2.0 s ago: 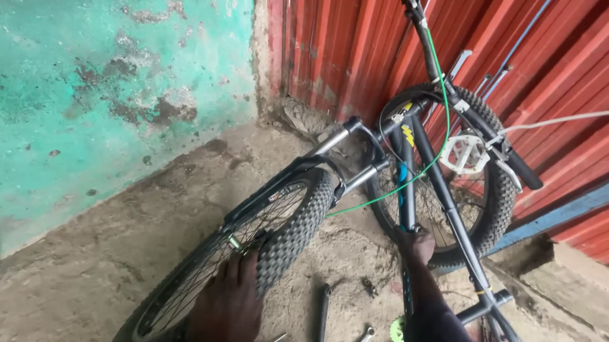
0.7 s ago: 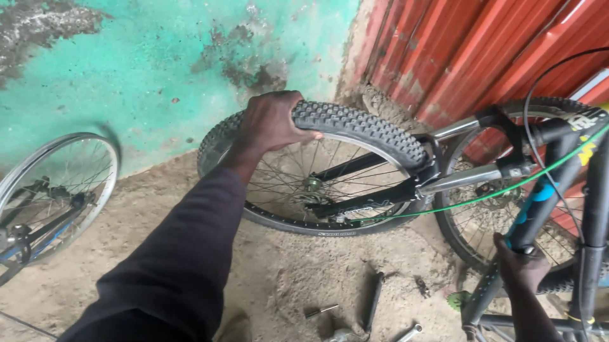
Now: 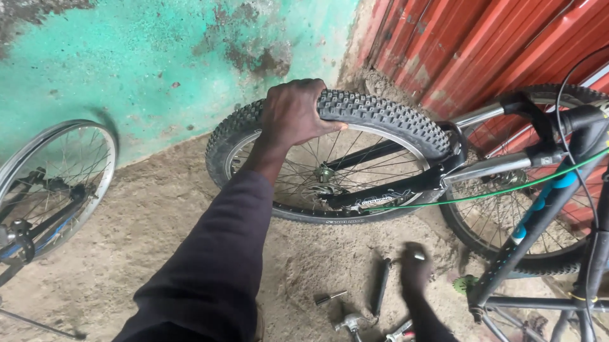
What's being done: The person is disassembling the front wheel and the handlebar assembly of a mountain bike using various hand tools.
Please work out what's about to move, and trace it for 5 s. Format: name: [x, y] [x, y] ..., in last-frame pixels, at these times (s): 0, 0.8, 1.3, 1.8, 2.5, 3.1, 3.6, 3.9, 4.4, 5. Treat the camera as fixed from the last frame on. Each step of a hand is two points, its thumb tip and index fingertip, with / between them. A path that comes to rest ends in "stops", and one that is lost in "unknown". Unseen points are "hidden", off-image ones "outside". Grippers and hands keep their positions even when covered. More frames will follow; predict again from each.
silver combination wrench: [420, 257] [303, 236] [288, 267] [305, 223] [300, 201] [317, 213] [302, 224] [294, 209] [298, 198] [315, 212]
right hand: [408, 246]/[404, 243] [330, 205]/[316, 206] [288, 276]/[281, 278] [306, 219]/[307, 213] [308, 196]/[305, 197] [312, 210]/[309, 208] [316, 209]/[308, 214] [320, 203]/[307, 201] [318, 192]/[309, 191] [318, 212]/[307, 217]

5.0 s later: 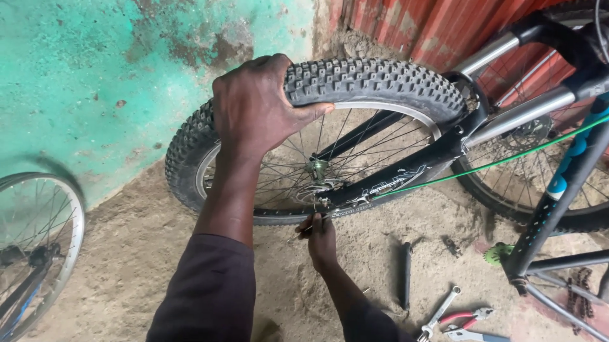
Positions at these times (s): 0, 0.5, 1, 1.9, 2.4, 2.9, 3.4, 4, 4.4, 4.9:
silver combination wrench: [315, 215] [293, 214] [326, 208] [294, 208] [326, 217] [292, 217] [325, 208] [294, 216] [312, 210] [302, 222]
right hand: [319, 214]/[308, 221] [314, 200]/[303, 201] [323, 207]/[323, 222] [312, 196]/[299, 201] [324, 213]/[314, 214] [313, 200]/[303, 207] [323, 209]/[315, 218] [314, 202]/[302, 211] [306, 203]/[297, 217] [314, 208]/[300, 220]

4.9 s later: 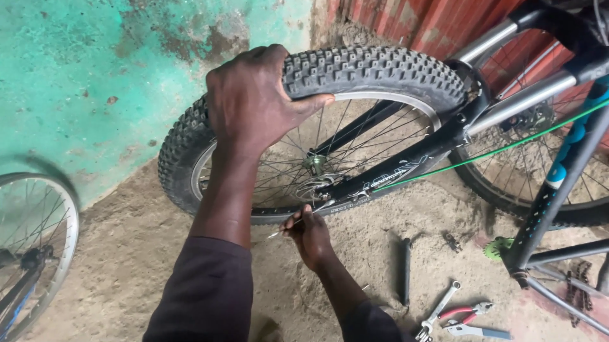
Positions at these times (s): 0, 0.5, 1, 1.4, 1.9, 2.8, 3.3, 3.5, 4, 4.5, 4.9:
silver combination wrench: [300, 220] [291, 202] [312, 211] [292, 222] [296, 212] [293, 202] [288, 212] [324, 202] [295, 221] [295, 202] [295, 198]
right hand: [312, 205]/[297, 218] [313, 189]/[301, 197] [314, 208]/[305, 217] [311, 203]/[297, 214] [301, 202]/[292, 214] [313, 192]/[306, 194] [301, 197]/[290, 206] [315, 203]/[310, 218] [313, 203]/[294, 216] [317, 187]/[301, 191] [311, 188]/[301, 187]

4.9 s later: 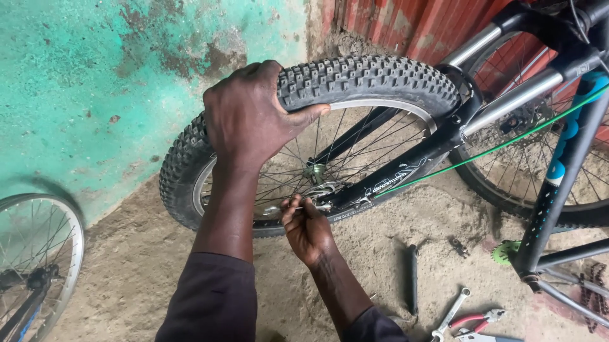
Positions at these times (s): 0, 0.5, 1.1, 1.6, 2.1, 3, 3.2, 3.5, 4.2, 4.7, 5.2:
black mountain bike with knobby front wheel: [453, 133] [456, 129] [457, 137] [456, 137] [453, 135] [452, 134] [455, 135] [451, 136] [493, 120] [499, 137] [499, 179]
silver combination wrench: [295, 208] [327, 225] [293, 221] [302, 211] [290, 219] [319, 227] [298, 233] [312, 216] [477, 140] [555, 100] hidden
left hand: [322, 101]/[268, 84] [323, 103]/[263, 79] [327, 104]/[266, 84] [326, 104]/[264, 80] [322, 103]/[266, 82] [323, 100]/[266, 84] [323, 100]/[267, 81] [322, 100]/[267, 82] [324, 113]/[273, 79] [310, 169]/[252, 133] [270, 282]/[251, 269]
right hand: [311, 198]/[300, 197] [320, 226]/[311, 236] [310, 206]/[300, 216] [316, 202]/[313, 201] [302, 206]/[287, 212] [319, 223]/[308, 233] [320, 213]/[305, 219] [311, 209]/[304, 219] [463, 140]/[432, 158] [567, 89]/[509, 101] [545, 115]/[508, 152]

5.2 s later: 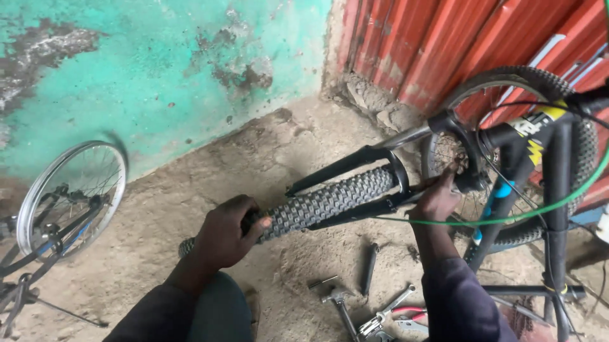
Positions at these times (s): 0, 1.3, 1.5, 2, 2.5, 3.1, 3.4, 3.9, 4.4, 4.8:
black mountain bike with knobby front wheel: [404, 195] [405, 202] [403, 204] [393, 201] [392, 196] [401, 200] [397, 193] [397, 203] stops
silver combination wrench: hidden hidden [467, 178] [458, 171] [454, 155] [456, 158] [453, 154] [435, 175] [418, 195] [405, 210]
left hand: [267, 220]/[258, 215] [288, 190]/[282, 197] [286, 192]/[286, 191] [281, 187]/[282, 194] [283, 185]/[279, 195] [293, 179]/[294, 186] [279, 190]/[285, 195] [283, 195]/[283, 199] [285, 195]/[285, 188] [286, 194]/[283, 192]
right hand: [453, 165]/[430, 184] [501, 193]/[481, 175] [505, 197]/[480, 178] [498, 186]/[455, 189] [487, 159]/[448, 166] [483, 165]/[463, 164] [479, 160]/[455, 161] [451, 194]/[462, 185] [461, 168]/[464, 170] [447, 168]/[421, 174]

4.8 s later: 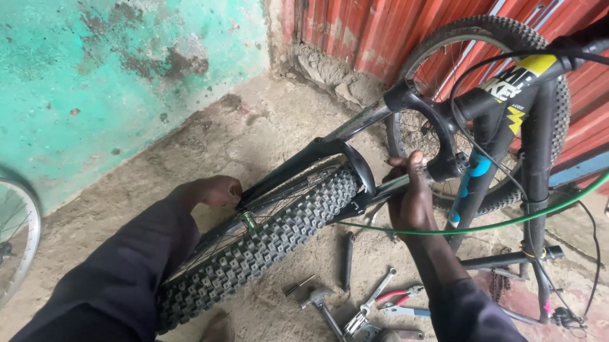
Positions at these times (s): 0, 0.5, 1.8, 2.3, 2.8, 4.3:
silver combination wrench: [377, 209] hidden [395, 199] [409, 197] [398, 197] [395, 198]
left hand: [241, 200]/[239, 196] [234, 197]/[230, 205] [237, 195]/[245, 200] [237, 199]/[238, 206] [240, 196]/[220, 206] [248, 185]/[241, 200]
right hand: [420, 153]/[390, 161] [402, 153]/[411, 158] [411, 153]/[403, 158] [392, 174]/[405, 166] [392, 171]/[390, 165] [395, 169]/[391, 165]

